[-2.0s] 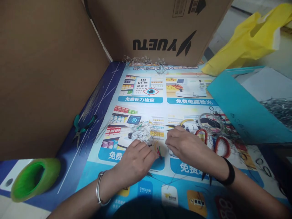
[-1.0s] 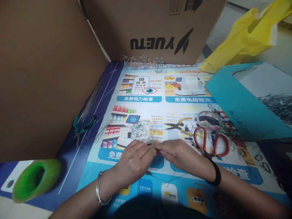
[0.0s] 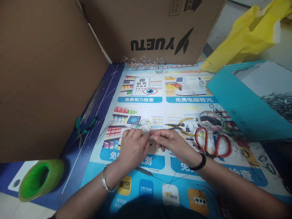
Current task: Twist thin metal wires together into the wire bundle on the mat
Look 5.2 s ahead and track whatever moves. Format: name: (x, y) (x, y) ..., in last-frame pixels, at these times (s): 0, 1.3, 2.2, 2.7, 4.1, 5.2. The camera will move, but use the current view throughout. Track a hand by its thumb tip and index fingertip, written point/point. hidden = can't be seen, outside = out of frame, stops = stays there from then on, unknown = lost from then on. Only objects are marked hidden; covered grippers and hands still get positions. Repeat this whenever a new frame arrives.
left hand: (148, 139)/(148, 137) (145, 142)/(146, 143) (149, 144)/(150, 146) (149, 144)/(153, 143) (145, 141)/(148, 142) (144, 140)/(149, 139)
right hand: (153, 136)/(154, 143) (157, 154)/(148, 152) (158, 145)/(155, 140) (157, 142)/(152, 143) (154, 144)/(151, 145) (151, 140)/(150, 145)

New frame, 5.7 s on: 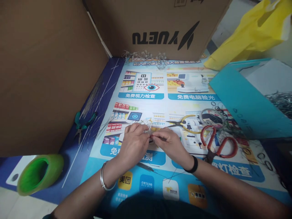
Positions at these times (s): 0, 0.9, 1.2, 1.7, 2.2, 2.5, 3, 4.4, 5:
tangled silver wire bundle: (147, 127) (143, 131) (146, 137) (148, 155) (146, 138) (147, 141) (146, 137) (149, 142) (151, 140)
left hand: (148, 136)/(150, 139) (150, 146)/(154, 146) (152, 152)/(156, 152) (147, 137)/(150, 140) (150, 121)/(151, 125) (153, 124)/(153, 125) (154, 124)/(155, 125) (153, 127)/(150, 129) (153, 128)/(148, 129)
right hand: (153, 136)/(152, 142) (158, 140)/(156, 141) (159, 146)/(159, 147) (156, 136)/(156, 139) (153, 123)/(152, 125) (156, 125)/(156, 127) (156, 123)/(156, 126) (156, 124)/(157, 128) (156, 126)/(156, 126)

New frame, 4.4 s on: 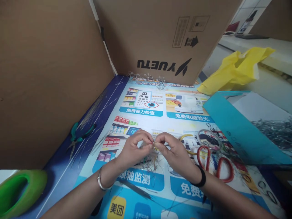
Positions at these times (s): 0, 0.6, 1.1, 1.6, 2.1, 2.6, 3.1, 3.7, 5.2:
left hand: (153, 145)/(150, 147) (153, 146)/(148, 146) (154, 143)/(149, 141) (153, 147)/(151, 147) (151, 152)/(152, 151) (151, 154)/(151, 155) (150, 152)/(149, 150) (150, 153)/(149, 151) (148, 155)/(149, 154)
right hand: (156, 142)/(157, 146) (156, 143)/(156, 143) (158, 144)/(156, 145) (157, 147)/(155, 149) (156, 161)/(149, 162) (150, 152)/(151, 148) (154, 151)/(151, 150) (157, 152)/(156, 156) (150, 154)/(155, 156)

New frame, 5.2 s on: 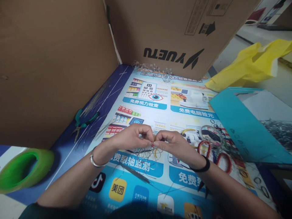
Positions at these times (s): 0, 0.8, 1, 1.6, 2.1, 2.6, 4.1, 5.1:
left hand: (151, 144)/(152, 143) (152, 145)/(151, 146) (151, 144)/(153, 145) (151, 141)/(154, 140) (154, 138)/(155, 142) (152, 138)/(154, 144) (149, 139)/(151, 141) (150, 137)/(153, 140)
right hand: (153, 143)/(157, 146) (156, 146)/(156, 149) (158, 145)/(158, 151) (158, 142)/(156, 146) (160, 139)/(158, 144) (159, 140)/(156, 143) (159, 140)/(157, 143) (160, 138)/(154, 139)

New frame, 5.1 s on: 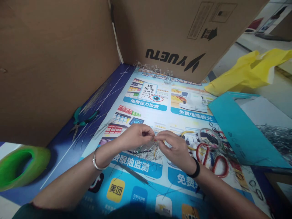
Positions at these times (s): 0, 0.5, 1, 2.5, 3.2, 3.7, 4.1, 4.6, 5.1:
tangled silver wire bundle: (147, 151) (148, 151) (151, 156) (151, 151) (146, 139) (144, 144) stops
short red wire piece: hidden hidden hidden (165, 134) (178, 158) outside hidden outside outside
left hand: (151, 137)/(153, 140) (151, 138)/(154, 141) (154, 140)/(157, 144) (149, 144)/(151, 145) (154, 136)/(157, 138) (155, 172)/(156, 168) outside outside outside
right hand: (160, 139)/(155, 140) (162, 140)/(157, 142) (162, 140)/(158, 142) (171, 133)/(170, 130) (186, 158)/(179, 156) (193, 160)/(190, 161) unknown

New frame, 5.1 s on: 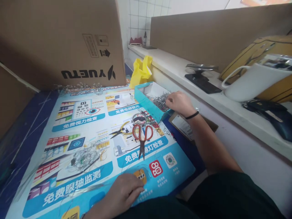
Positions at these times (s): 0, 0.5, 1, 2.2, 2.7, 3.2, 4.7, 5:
short red wire piece: (162, 122) (155, 125) hidden hidden hidden hidden hidden hidden
short green wire piece: hidden hidden hidden hidden hidden hidden (136, 152) (113, 152)
left hand: (142, 189)/(145, 190) (139, 183)/(143, 182) (139, 181)/(141, 181) (138, 182)/(140, 183) (138, 181)/(141, 183) (138, 182)/(141, 183) (141, 190)/(143, 192) (129, 208)/(133, 210)
right hand: (168, 100)/(169, 104) (158, 121)/(162, 126) (157, 131)/(160, 134) (155, 124)/(156, 126) (158, 124)/(157, 125) (160, 125)/(158, 125) (138, 158)/(141, 156) (116, 158)/(119, 157)

